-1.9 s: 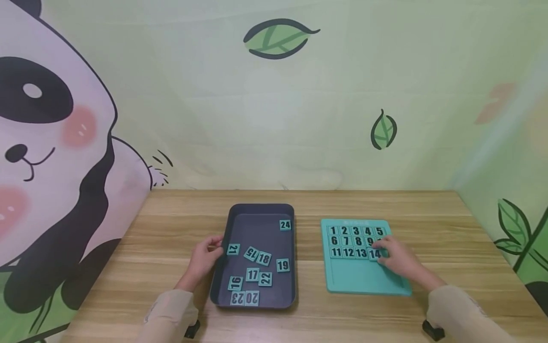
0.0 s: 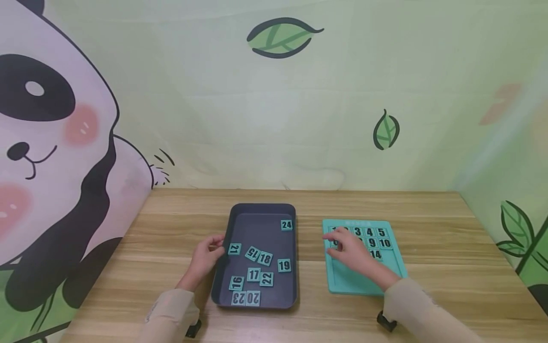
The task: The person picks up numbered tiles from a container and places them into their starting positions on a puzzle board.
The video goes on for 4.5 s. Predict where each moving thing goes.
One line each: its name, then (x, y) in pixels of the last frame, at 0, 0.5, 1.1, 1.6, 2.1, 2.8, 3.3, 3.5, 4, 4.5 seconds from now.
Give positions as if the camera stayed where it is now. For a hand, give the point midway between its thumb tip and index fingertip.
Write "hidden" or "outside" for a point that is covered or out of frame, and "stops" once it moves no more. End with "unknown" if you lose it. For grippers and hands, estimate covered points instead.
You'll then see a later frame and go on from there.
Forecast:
right hand: (317, 238) (306, 243) (289, 248) (282, 250) (275, 250) (256, 247) (251, 251) (251, 249) (253, 244) (249, 245)

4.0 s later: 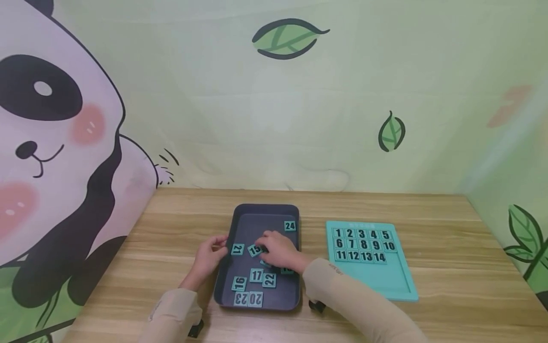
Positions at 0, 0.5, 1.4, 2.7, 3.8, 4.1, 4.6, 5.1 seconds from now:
teal number 15 tile: (254, 250) (255, 251) (261, 254) (346, 254) (395, 257) (394, 258) (393, 257) hidden
right hand: (256, 244) (252, 245) (260, 246) (339, 249) (383, 250) (382, 250) (380, 248) (358, 240)

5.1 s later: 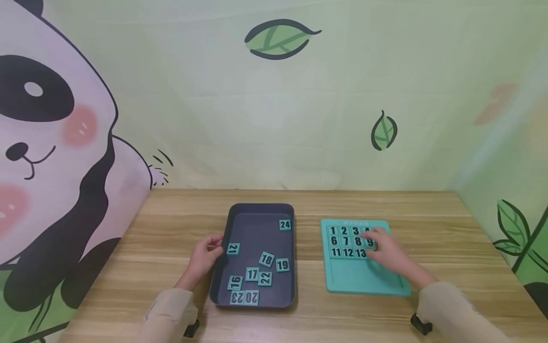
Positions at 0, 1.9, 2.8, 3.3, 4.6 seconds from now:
right hand: (352, 237) (260, 259) (235, 271) (235, 273) (240, 271)

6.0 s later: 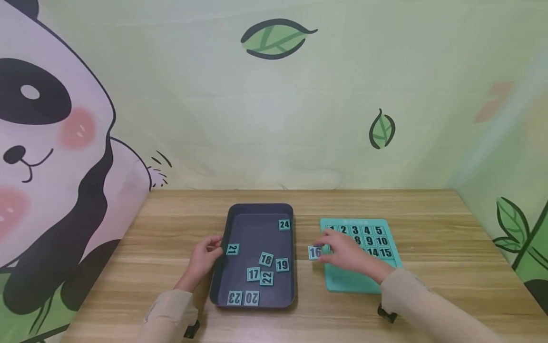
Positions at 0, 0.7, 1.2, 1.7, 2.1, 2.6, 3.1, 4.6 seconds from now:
teal number 16 tile: (315, 252) (339, 260) stops
right hand: (308, 247) (330, 254) (328, 257) (326, 257) (314, 249) (278, 250) (254, 261) (257, 260)

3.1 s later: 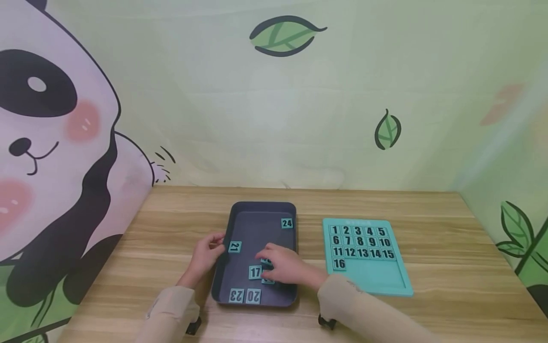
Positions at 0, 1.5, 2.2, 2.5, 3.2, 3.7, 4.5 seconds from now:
teal number 17 tile: (255, 272) (261, 267) (298, 251) (317, 246) (351, 257) (354, 264) hidden
right hand: (257, 259) (260, 258) (294, 245) (311, 241) (342, 251) (344, 258) (331, 250)

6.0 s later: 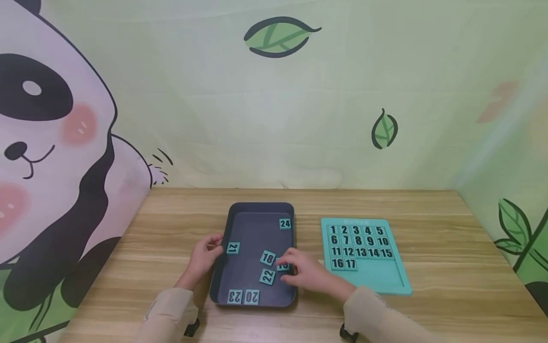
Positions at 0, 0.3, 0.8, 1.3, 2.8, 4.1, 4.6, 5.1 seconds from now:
teal number 18 tile: (268, 258) (268, 258) (267, 257) (268, 258) (331, 259) (364, 263) (364, 264) hidden
right hand: (275, 263) (269, 258) (265, 252) (267, 251) (323, 252) (355, 255) (353, 255) (333, 251)

